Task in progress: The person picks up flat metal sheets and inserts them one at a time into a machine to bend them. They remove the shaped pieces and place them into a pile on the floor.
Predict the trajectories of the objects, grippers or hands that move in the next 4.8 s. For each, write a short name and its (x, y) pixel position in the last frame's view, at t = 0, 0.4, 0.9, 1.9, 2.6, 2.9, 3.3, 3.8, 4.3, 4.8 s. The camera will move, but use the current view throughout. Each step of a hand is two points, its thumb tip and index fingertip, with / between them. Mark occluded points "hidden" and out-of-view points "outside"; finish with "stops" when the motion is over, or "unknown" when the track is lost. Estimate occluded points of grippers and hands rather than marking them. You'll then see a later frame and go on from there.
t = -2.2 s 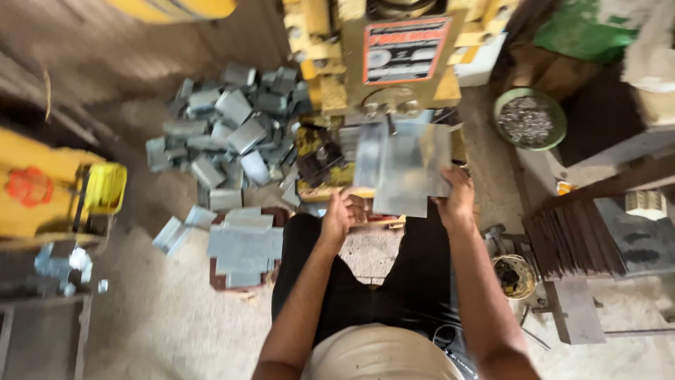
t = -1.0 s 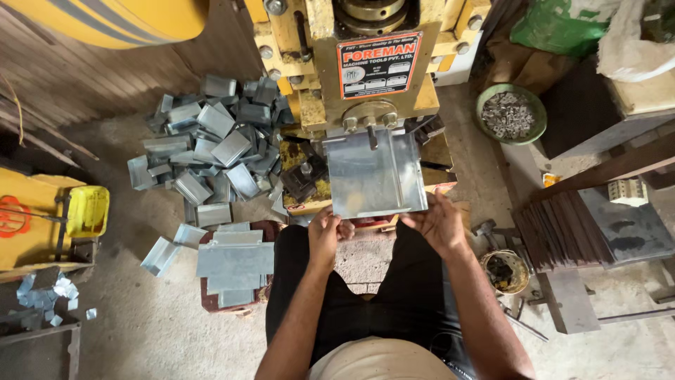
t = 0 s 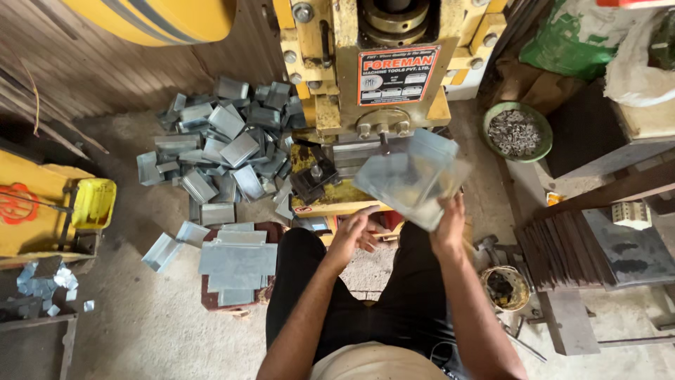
galvanized metal sheet: (411, 179) (380, 177) (383, 172) (376, 204) (387, 160) (383, 159) (386, 161) (357, 216) (208, 174) hidden
left hand: (359, 214)/(374, 207) (352, 207)/(342, 194) (363, 223)/(368, 219) (308, 185)/(339, 187) (354, 184)/(345, 176) (353, 183)/(335, 169) (357, 182)/(346, 165) (317, 234)/(325, 247) (200, 236)/(215, 225) (270, 245)/(246, 230)
right hand: (434, 196)/(434, 185) (401, 206)/(388, 217) (406, 204)/(394, 206) (428, 186)/(411, 177) (411, 180)/(426, 159) (409, 179)/(425, 162) (407, 179)/(421, 154) (397, 224)/(410, 200) (333, 278)/(322, 255) (370, 262)/(366, 251)

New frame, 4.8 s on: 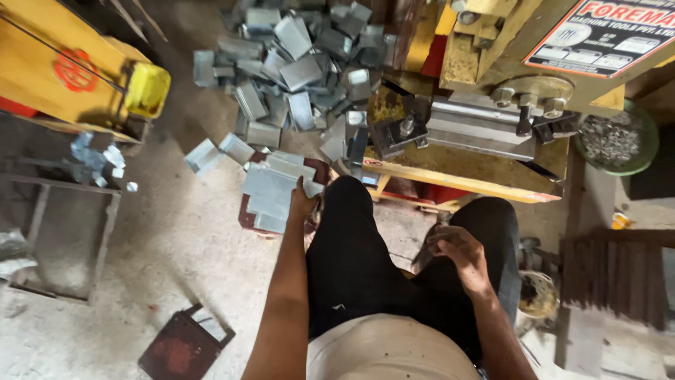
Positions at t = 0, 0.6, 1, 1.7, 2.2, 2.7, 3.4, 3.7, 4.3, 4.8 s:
galvanized metal sheet: (274, 192) (266, 188) (270, 189) (257, 194) (252, 186) (256, 134) (488, 200) (480, 168) (478, 159) (495, 152)
left hand: (320, 191)/(298, 169) (307, 193)/(307, 172) (309, 213)/(297, 191) (260, 214)/(249, 222) (238, 200)/(239, 203) (260, 176)/(243, 160) (456, 194)/(481, 187) (430, 186)/(429, 179) (427, 169)/(427, 164) (408, 162)/(432, 161)
right hand: (442, 243)/(438, 229) (436, 235)/(433, 224) (440, 234)/(436, 222) (438, 229)/(433, 220) (432, 225)/(428, 217) (441, 229)/(434, 221) (533, 234)/(523, 214) (511, 218)/(512, 199) (510, 203)/(519, 188) (552, 201)/(535, 182)

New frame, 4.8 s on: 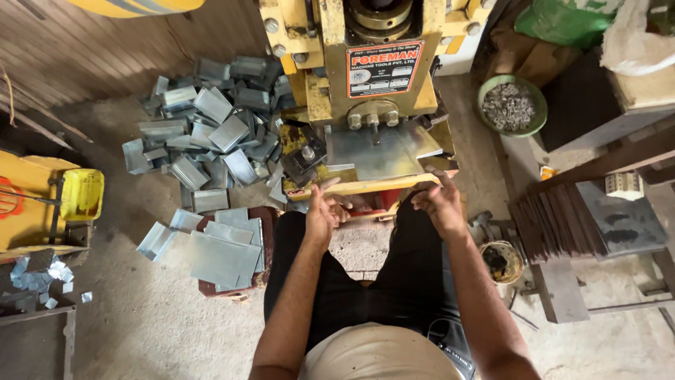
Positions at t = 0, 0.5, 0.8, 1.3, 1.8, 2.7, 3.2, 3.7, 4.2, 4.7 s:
galvanized metal sheet: (382, 153) (387, 158) (392, 159) (364, 163) (381, 169) (375, 157) (371, 157) (367, 153) (367, 143) (380, 187)
left hand: (311, 185)/(338, 177) (341, 213)/(372, 198) (368, 227)/(389, 201) (354, 194)/(357, 192) (348, 200)/(349, 197) (316, 189)/(352, 188) (346, 192)/(342, 180) (343, 198)/(350, 194) (373, 151)/(376, 170) (308, 183)/(344, 185)
right hand: (437, 178)/(425, 167) (425, 189)/(416, 184) (437, 161)/(431, 162) (449, 218)/(424, 221) (439, 183)/(418, 183) (433, 145)/(408, 158) (389, 192)/(373, 197) (380, 185)/(373, 191) (410, 175)/(393, 182) (432, 172)/(416, 155)

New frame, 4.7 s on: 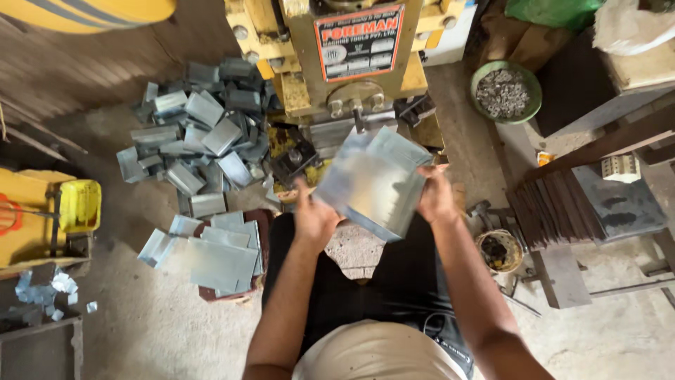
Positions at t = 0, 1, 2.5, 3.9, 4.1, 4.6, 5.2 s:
galvanized metal sheet: (373, 183) (363, 137) (171, 150) (256, 109) stops
galvanized metal sheet: (218, 262) (218, 262) (218, 262) (220, 202) (285, 217) (363, 171) (355, 157)
left hand: (301, 181)/(338, 181) (339, 166)/(318, 157) (190, 229)/(185, 210) (216, 233)/(220, 223) (269, 248)/(277, 243) (319, 194)/(321, 193) (315, 180)/(328, 177)
right hand: (424, 166)/(409, 149) (384, 157)/(404, 131) (321, 253)/(312, 239) (350, 220)/(338, 229) (385, 205)/(349, 215) (408, 193)/(402, 187) (404, 166)/(405, 151)

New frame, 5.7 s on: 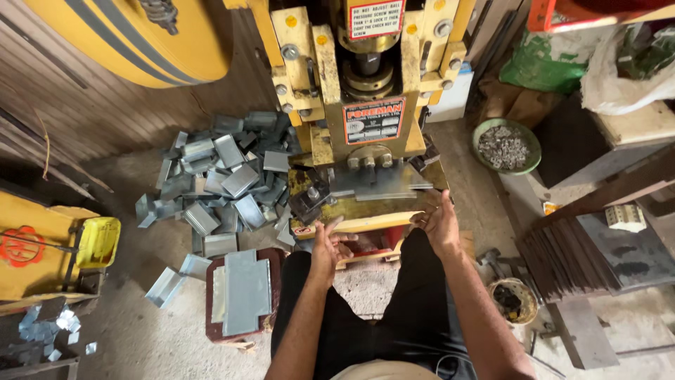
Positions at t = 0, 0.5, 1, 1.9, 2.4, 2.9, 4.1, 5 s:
galvanized metal sheet: (380, 183) (380, 200) (381, 205) (382, 192) (399, 202) (374, 206) (387, 214) (373, 192)
left hand: (316, 226)/(343, 221) (353, 238)/(378, 229) (357, 227)/(355, 224) (323, 229)/(348, 232) (358, 237)/(364, 229) (353, 235)/(342, 219) (386, 236)/(388, 247) (345, 222)/(333, 212)
right hand: (447, 193)/(423, 190) (399, 253)/(394, 236) (430, 220)/(418, 223) (447, 208)/(416, 213) (443, 214)/(419, 209) (394, 232)/(387, 233) (445, 218)/(418, 222) (392, 215)/(408, 189)

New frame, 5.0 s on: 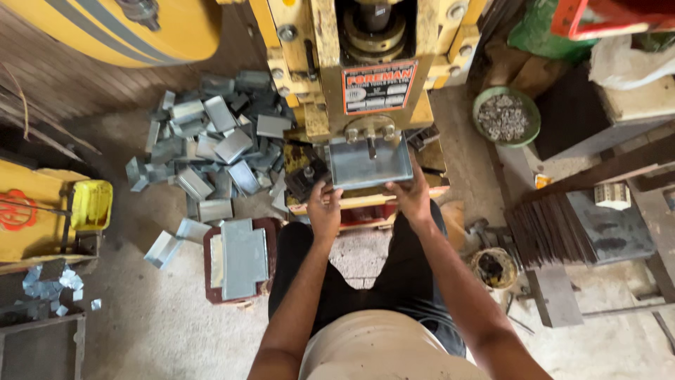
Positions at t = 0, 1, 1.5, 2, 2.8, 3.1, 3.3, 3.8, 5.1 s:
galvanized metal sheet: (370, 161) (369, 198) (286, 245) hidden hidden hidden hidden hidden hidden
galvanized metal sheet: (243, 258) (243, 258) (243, 258) (243, 258) (239, 261) (239, 261) (238, 262) (238, 274) (365, 194)
left hand: (340, 191)/(328, 181) (322, 205)/(329, 208) (262, 266)/(259, 265) (228, 252)/(186, 255) (239, 297)/(211, 289) (248, 294)/(205, 293) (250, 295)/(204, 296) (243, 309)/(219, 305) (345, 239)/(350, 232)
right hand: (389, 186)/(408, 159) (414, 184)/(404, 183) (325, 256)/(319, 245) (341, 244)/(336, 244) (338, 248)/(331, 247) (338, 250)/(332, 249) (344, 248)/(338, 246) (336, 246)/(331, 243) (393, 208)/(389, 198)

